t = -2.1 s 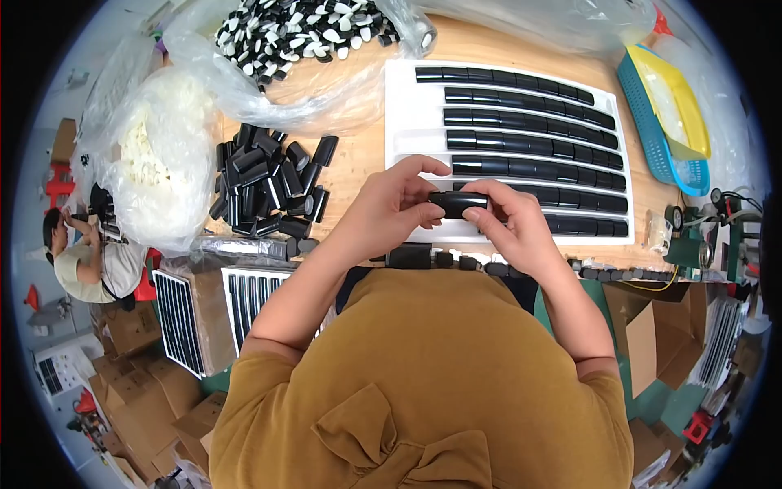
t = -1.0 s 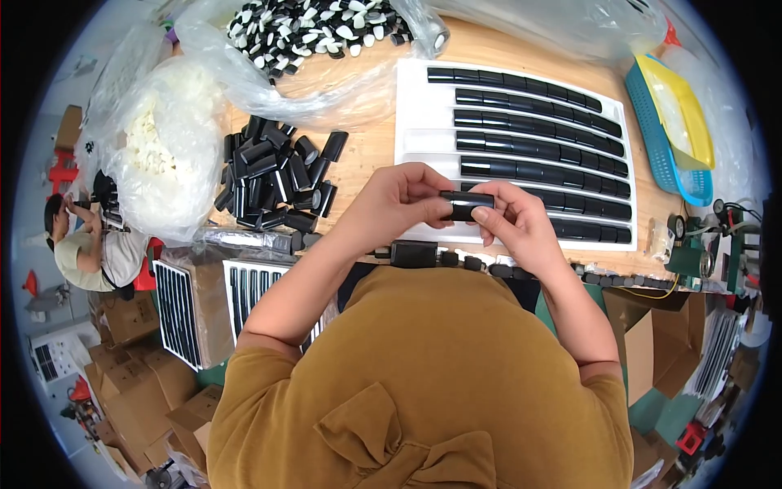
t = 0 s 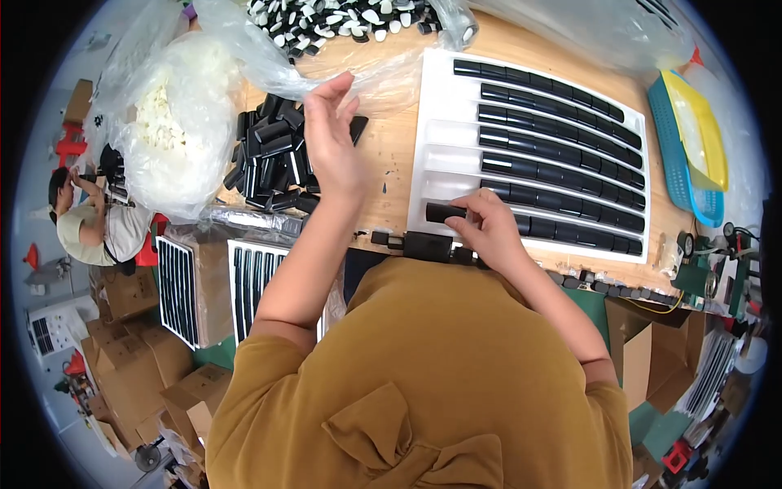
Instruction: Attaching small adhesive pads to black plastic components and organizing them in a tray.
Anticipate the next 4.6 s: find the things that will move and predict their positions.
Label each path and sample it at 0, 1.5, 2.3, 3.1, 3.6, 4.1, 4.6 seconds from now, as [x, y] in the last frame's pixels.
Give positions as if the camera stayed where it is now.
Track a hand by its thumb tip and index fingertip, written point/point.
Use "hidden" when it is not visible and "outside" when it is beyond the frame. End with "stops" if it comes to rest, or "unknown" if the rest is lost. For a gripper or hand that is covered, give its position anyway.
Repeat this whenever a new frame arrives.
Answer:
glossy black plastic shell: [518, 225] [520, 224] [573, 194] [574, 183] [579, 193] [578, 191] [587, 209]
heap of black and white inserts on plastic bag: [340, 18] outside [349, 5] outside [351, 12] [339, 20] [346, 28]
left hand: [307, 99]/[349, 80] [317, 2]/outside outside [365, 16]/[351, 19] outside [361, 2]/[365, 1] [399, 22]/[406, 16]
right hand: [451, 221]/[454, 206] [524, 241]/[531, 221] [568, 209]/[580, 199] [570, 197]/[582, 187] [577, 209]/[588, 199] [578, 210]/[591, 199] [576, 217]/[590, 205]

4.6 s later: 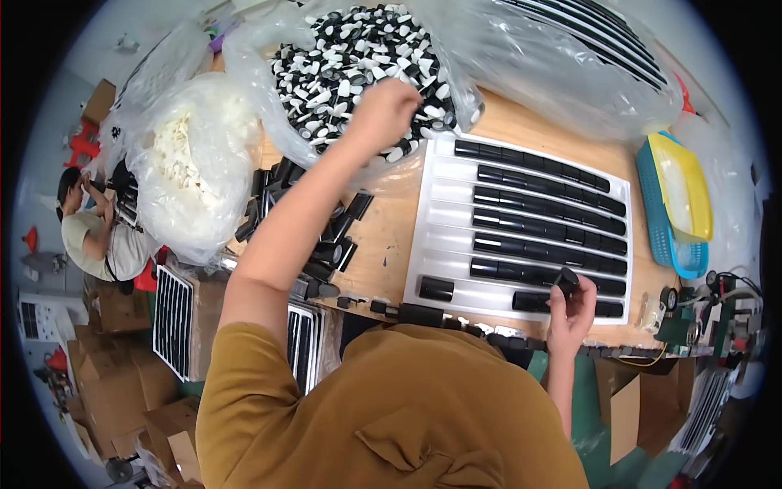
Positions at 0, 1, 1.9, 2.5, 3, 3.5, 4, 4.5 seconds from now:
glossy black plastic shell: [566, 282] [512, 254] [463, 294] [445, 342] [469, 291] stops
left hand: [407, 103]/[414, 97] [454, 265]/[464, 242] [434, 257]/[451, 247] [426, 265]/[470, 254] [387, 231]/[389, 222] [354, 183]/[354, 180] [396, 151]/[395, 142] [380, 175]/[372, 165]
right hand: [557, 289]/[571, 277] [515, 258]/[516, 245] [470, 300]/[467, 286] [443, 347]/[438, 334] [473, 298]/[487, 274] [530, 310]/[540, 297] [526, 312]/[530, 294] [527, 300]/[534, 282]

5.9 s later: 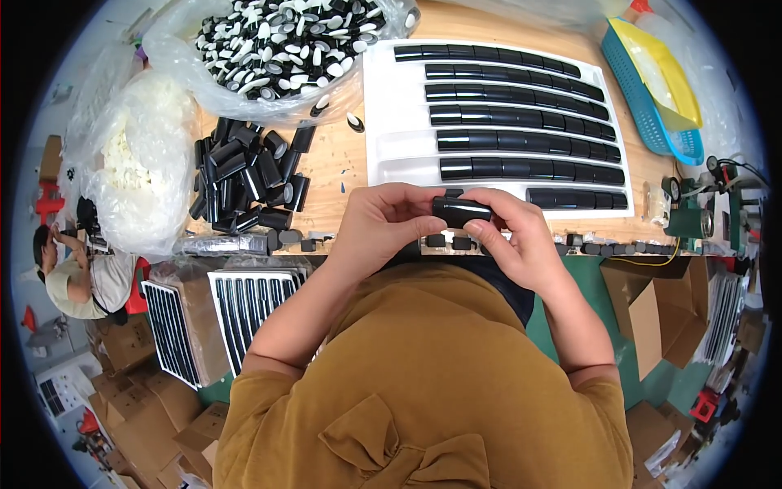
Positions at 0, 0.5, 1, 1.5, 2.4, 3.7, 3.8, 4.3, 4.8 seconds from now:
glossy black plastic shell: [462, 213] [436, 253] [487, 202] [484, 196] stops
glossy black plastic shell: [540, 198] [540, 198] [540, 198] [542, 199] [546, 201] [498, 211] [497, 211] [449, 237] [521, 190]
black insert with white pad: [354, 121] [354, 121] [355, 124] [337, 113] [451, 168] hidden hidden hidden hidden
left hand: [438, 227]/[441, 197] [403, 168]/[441, 150] [348, 130]/[349, 115] [345, 117]/[343, 109] [449, 186]/[450, 160] [466, 219]/[473, 196] [468, 221]/[475, 196] [401, 136]/[452, 135] [368, 103]/[362, 90]
right hand: [471, 225]/[465, 199] [440, 261]/[429, 238] [496, 207]/[502, 193] [532, 193]/[535, 193] [536, 204]/[555, 192] [503, 222]/[499, 201] [503, 222]/[499, 202] [454, 250]/[448, 231] [517, 203]/[519, 184]

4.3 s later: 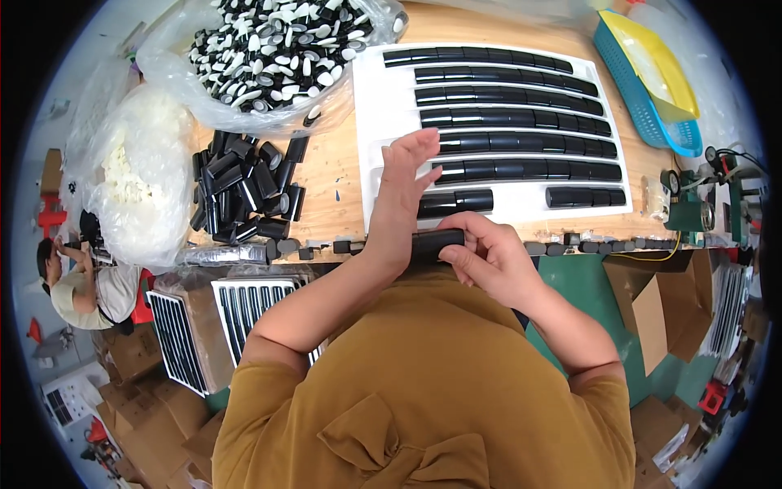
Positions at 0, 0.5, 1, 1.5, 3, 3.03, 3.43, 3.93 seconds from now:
glossy black plastic shell: [437, 243] [511, 192] stops
glossy black plastic shell: [560, 197] [560, 197] [560, 197] [569, 197] [513, 217] [512, 218] [503, 221] [463, 248]
black insert with white pad: [313, 116] [306, 111] [300, 106] [416, 144] hidden hidden hidden hidden
left hand: [387, 145]/[440, 140] [357, 111]/[350, 99] [305, 108]/[300, 106] [408, 144]/[420, 134] [472, 225]/[479, 202] [473, 225]/[480, 202] [469, 233]/[475, 212] [404, 147]/[466, 146]
right hand: [446, 255]/[440, 236] [509, 204]/[512, 185] [518, 200]/[530, 192] [557, 201]/[586, 192] [509, 226]/[504, 206] [509, 227]/[504, 207] [500, 230]/[494, 210] [463, 253]/[454, 235]

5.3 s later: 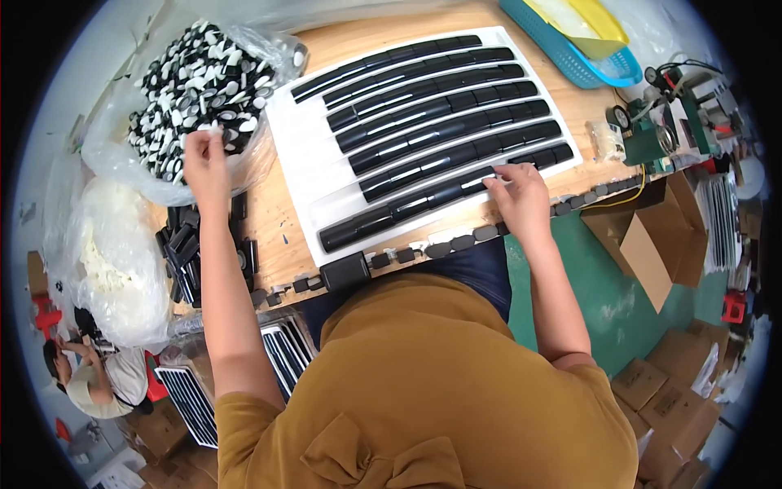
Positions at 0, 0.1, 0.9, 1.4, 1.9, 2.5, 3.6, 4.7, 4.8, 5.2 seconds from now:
glossy black plastic shell: [445, 192] [445, 192] [445, 192] [445, 192] [445, 192] [445, 192] [445, 192] [426, 178] [426, 197] [420, 182]
glossy black plastic shell: [518, 164] [518, 164] [497, 173] [425, 249] [417, 250] [385, 283] [510, 168] stops
black insert with white pad: [209, 131] [226, 135] [404, 193] [398, 248] hidden hidden hidden hidden hidden hidden
left hand: [220, 135]/[218, 135] [223, 135]/[226, 133] [390, 210]/[392, 184] [396, 262]/[402, 233] [391, 264]/[396, 236] [310, 216]/[372, 173] [331, 191]/[341, 188] [410, 186]/[411, 176] [411, 187]/[420, 186] [391, 186]/[395, 177]
right hand: [492, 180]/[499, 173] [501, 177]/[507, 168] [499, 181]/[499, 167] [436, 260]/[430, 241] [428, 257]/[419, 240] [391, 291]/[381, 277] [477, 190]/[503, 169] [446, 199]/[442, 183] [434, 206]/[431, 186] [420, 212]/[448, 165]

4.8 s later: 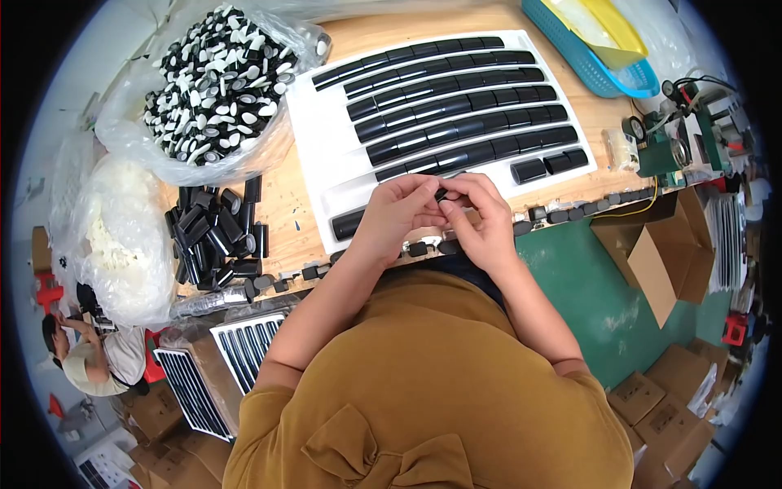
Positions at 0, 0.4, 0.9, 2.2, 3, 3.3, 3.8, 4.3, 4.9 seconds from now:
glossy black plastic shell: [442, 193] [437, 178] [430, 183] [460, 189] [460, 189] [460, 189] [460, 189] [460, 189] hidden
glossy black plastic shell: [557, 164] [557, 164] [557, 164] [557, 164] [557, 164] [557, 164] [557, 163] [568, 159] [445, 159]
black insert with white pad: hidden hidden hidden hidden hidden hidden hidden [250, 118] [390, 195]
left hand: [429, 181]/[437, 181] [408, 179]/[413, 171] [416, 184]/[416, 178] [385, 180]/[393, 177] [373, 184]/[382, 182] [320, 168]/[328, 165] [243, 166]/[250, 161] [253, 124]/[248, 113] [380, 183]/[389, 172]
right hand: [451, 202]/[449, 182] [435, 207]/[466, 163] [425, 207]/[441, 158] [513, 179]/[524, 176] [524, 174]/[541, 168] [536, 173]/[543, 174] [555, 165]/[577, 157] [565, 158]/[587, 150] [459, 160]/[462, 140]

